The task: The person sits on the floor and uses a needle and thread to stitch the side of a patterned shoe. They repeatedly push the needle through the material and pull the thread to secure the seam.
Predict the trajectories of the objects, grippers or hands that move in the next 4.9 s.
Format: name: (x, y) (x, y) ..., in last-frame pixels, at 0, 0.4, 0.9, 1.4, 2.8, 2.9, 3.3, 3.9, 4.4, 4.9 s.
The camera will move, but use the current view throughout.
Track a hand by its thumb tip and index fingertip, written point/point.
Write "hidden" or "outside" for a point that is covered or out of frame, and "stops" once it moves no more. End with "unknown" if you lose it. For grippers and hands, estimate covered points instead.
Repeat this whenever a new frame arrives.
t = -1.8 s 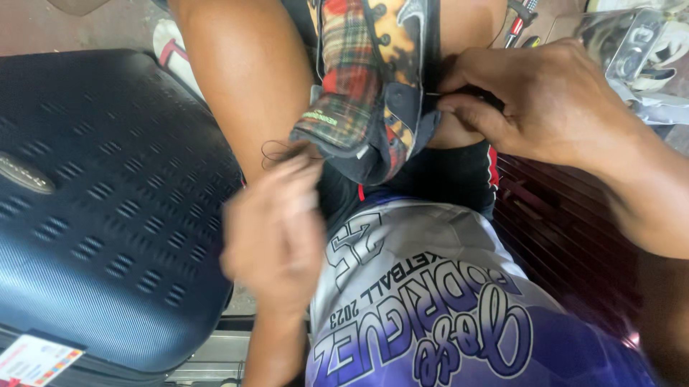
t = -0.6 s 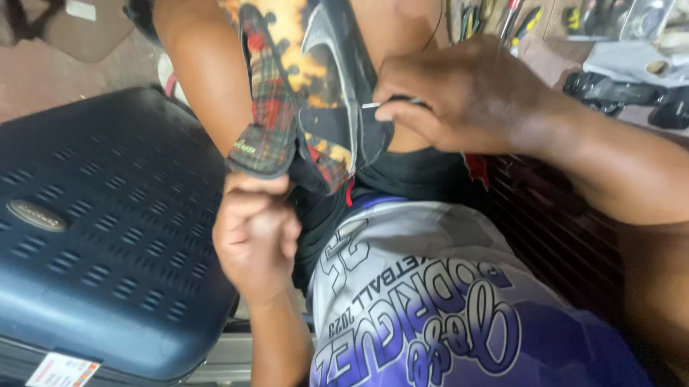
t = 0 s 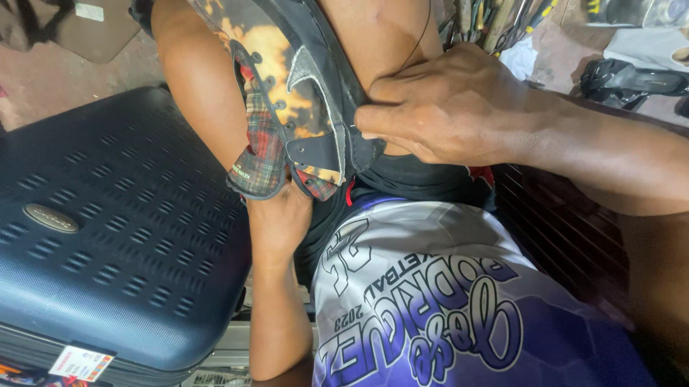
patterned sneaker with plaid tongue: (293, 91) (298, 94) (298, 89) (290, 94) (293, 82) (296, 74) (299, 78) (303, 78) (300, 88) (306, 97)
black-handled stitching awl: (361, 128) (357, 126) (354, 126) (411, 88) (447, 133) (399, 150) (396, 151) (392, 153) (393, 138) (393, 131)
black stitching thread: (418, 43) (415, 48) (408, 43) (390, 72) (394, 148) (400, 157) (395, 172) (408, 65) (411, 61) (419, 59)
left hand: (310, 163)/(304, 149) (313, 156)/(301, 141) (314, 162)/(309, 155) (301, 172)/(303, 188) (388, 155)/(355, 89) (396, 157)/(342, 90) (403, 169)/(319, 91) (372, 172)/(327, 133) (300, 176)/(301, 182) (276, 212)/(268, 198)
right hand: (386, 151)/(376, 128) (377, 154)/(374, 125) (378, 143)/(381, 115) (425, 96)/(470, 65) (396, 156)/(407, 144) (372, 171)/(383, 149) (459, 71)/(456, 55) (404, 148)/(385, 102) (361, 193)/(359, 104) (342, 171)/(358, 97)

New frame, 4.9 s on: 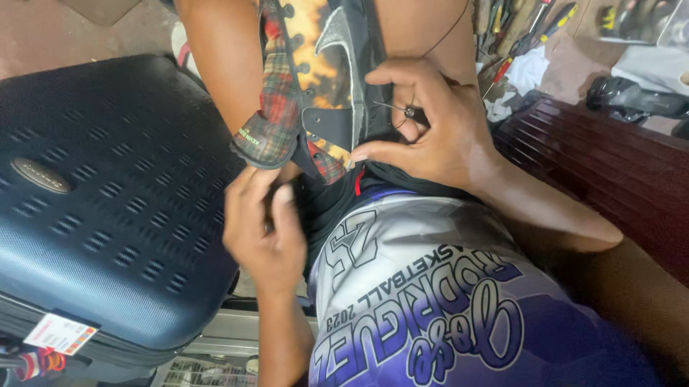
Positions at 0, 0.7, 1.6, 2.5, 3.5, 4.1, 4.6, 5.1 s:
patterned sneaker with plaid tongue: (321, 70) (314, 75) (311, 60) (307, 58) (310, 64) (311, 62) (303, 63) (304, 66)
black-handled stitching awl: (409, 112) (398, 116) (395, 85) (374, 106) (386, 112) (381, 106) (363, 103) (391, 110)
black stitching thread: (441, 38) (272, 184) (440, 21) (408, 28) (416, 42) stops
left hand: (280, 191)/(273, 176) (239, 216)/(247, 255) (307, 141)/(301, 157) (330, 146)/(315, 138) (339, 142)/(321, 121) stops
right hand: (352, 151)/(376, 72) (352, 153)/(369, 82) (396, 136)/(398, 60) (340, 100)/(361, 105) (419, 130)/(396, 104) (413, 138)/(392, 103) (405, 129)/(382, 100) (400, 126)/(381, 110)

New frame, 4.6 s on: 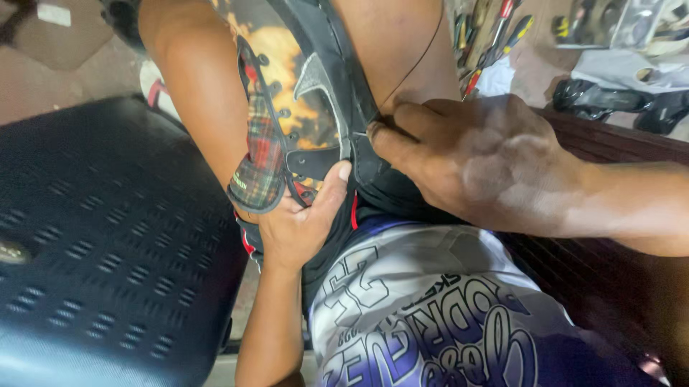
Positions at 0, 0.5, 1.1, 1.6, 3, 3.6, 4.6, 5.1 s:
patterned sneaker with plaid tongue: (299, 95) (301, 98) (289, 104) (331, 117) (312, 102) (307, 91) (328, 68) (326, 81)
black-handled stitching awl: (366, 134) (392, 138) (352, 137) (414, 123) (377, 133) (418, 94) (454, 134) (474, 157)
black stitching thread: (412, 68) (412, 68) (412, 68) (280, 213) (427, 49) (407, 57) (439, 157) (408, 167)
left hand: (344, 169)/(324, 146) (346, 172)/(325, 149) (337, 178)/(318, 166) (281, 232)/(251, 214) (327, 173)/(312, 160) (311, 180)/(306, 173) (374, 153)/(370, 144) (410, 169)/(377, 99)
right hand: (410, 158)/(386, 131) (403, 154)/(382, 138) (381, 146)/(399, 137) (425, 139)/(405, 124) (405, 142)/(408, 119) (396, 128)/(462, 86) (411, 172)/(424, 111) (422, 182)/(430, 164)

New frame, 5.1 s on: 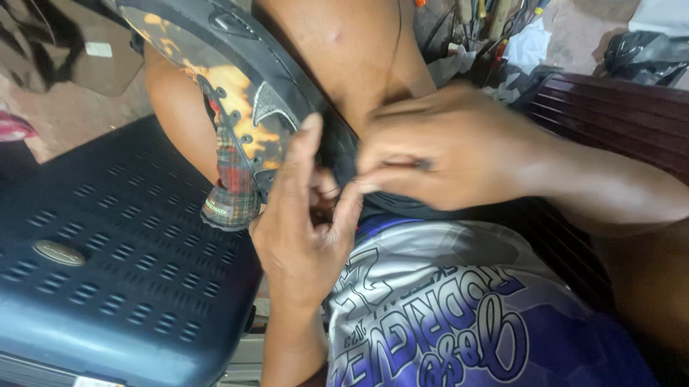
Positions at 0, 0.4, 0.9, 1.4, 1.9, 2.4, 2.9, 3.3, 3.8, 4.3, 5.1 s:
patterned sneaker with plaid tongue: (258, 113) (257, 110) (256, 112) (267, 124) (271, 123) (269, 127) (276, 119) (279, 115) (278, 114) (261, 108) (260, 109)
black-handled stitching awl: (418, 164) (410, 152) (403, 139) (413, 135) (362, 147) (358, 141) (363, 149) (402, 145) (407, 133) (338, 145) (449, 71)
black stitching thread: (361, 177) (374, 105) (367, 93) (372, 150) (393, 61) (377, 65) (398, 58) (386, 67) (366, 129) (358, 48) (375, 79)
left hand: (361, 180)/(302, 126) (378, 190)/(290, 129) (371, 176)/(267, 124) (269, 250)/(270, 242) (254, 221)/(258, 256) (249, 243)/(237, 236) (278, 198)/(279, 217) (280, 189)/(275, 226) (288, 200)/(281, 199) (285, 189)/(281, 181) (300, 185)/(280, 164)
right hand: (368, 193)/(376, 175) (435, 86)/(437, 70) (423, 124)/(410, 97) (414, 143)/(390, 115) (325, 200)/(333, 126) (324, 197)/(327, 124) (326, 201)/(332, 127) (390, 192)/(355, 91) (357, 155)/(376, 147) (302, 144)/(321, 149) (451, 30)/(421, 27)

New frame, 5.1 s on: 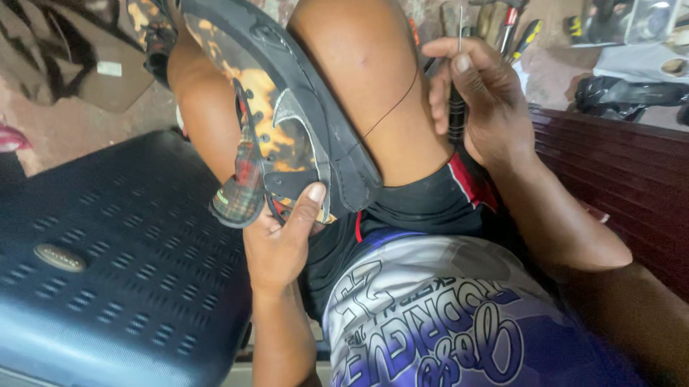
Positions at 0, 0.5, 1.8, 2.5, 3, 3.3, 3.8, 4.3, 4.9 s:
patterned sneaker with plaid tongue: (285, 116) (291, 124) (292, 123) (287, 135) (301, 134) (294, 145) (305, 132) (297, 127) (298, 128)
black-handled stitching awl: (458, 91) (366, 162) (346, 146) (337, 149) (370, 136) (374, 134) (379, 133) (351, 142) (344, 143)
black stitching thread: (393, 105) (393, 105) (393, 105) (393, 105) (255, 229) (246, 230) (288, 237) (406, 61) (397, 73)
left hand: (317, 189)/(299, 169) (316, 193)/(302, 176) (330, 183)/(314, 162) (330, 179)/(310, 166) (233, 245)/(239, 241) (306, 228)/(287, 211) (259, 247)/(266, 247) (306, 189)/(301, 179) (311, 178)/(307, 168)
right hand: (461, 56)/(433, 53) (394, 179)/(372, 154) (397, 159)/(359, 140) (355, 161)/(364, 147) (373, 157)/(371, 139) (377, 150)/(372, 131) (374, 155)/(370, 133) (369, 157)/(380, 136) (366, 137)/(363, 133)

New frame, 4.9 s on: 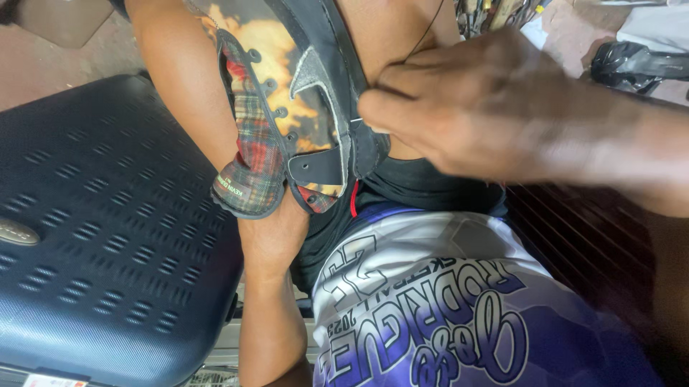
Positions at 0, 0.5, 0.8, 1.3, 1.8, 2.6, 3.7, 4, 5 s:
patterned sneaker with plaid tongue: (296, 95) (295, 89) (288, 95) (286, 94) (291, 95) (282, 92) (289, 93) (291, 94) (295, 95)
black-handled stitching awl: (360, 119) (372, 110) (410, 89) (413, 106) (423, 169) (360, 210) (426, 121) (379, 136) (352, 127)
black stitching thread: (425, 32) (407, 48) (397, 57) (385, 106) (412, 66) (395, 61) (420, 52) stops
left hand: (311, 157)/(306, 144) (302, 165)/(299, 168) (293, 175)/(293, 174) (378, 198)/(356, 191) (302, 221)/(297, 218) (284, 187)/(279, 202) (335, 177)/(307, 151) (324, 181)/(296, 146) (350, 171)/(321, 150)
right hand: (387, 113)/(386, 109) (370, 119)/(419, 83) (417, 107)/(480, 79) (422, 117)/(480, 100) (468, 177)/(482, 170) (409, 216)/(407, 223) (438, 129)/(422, 97) (418, 159)/(399, 132) (397, 153)/(378, 125)

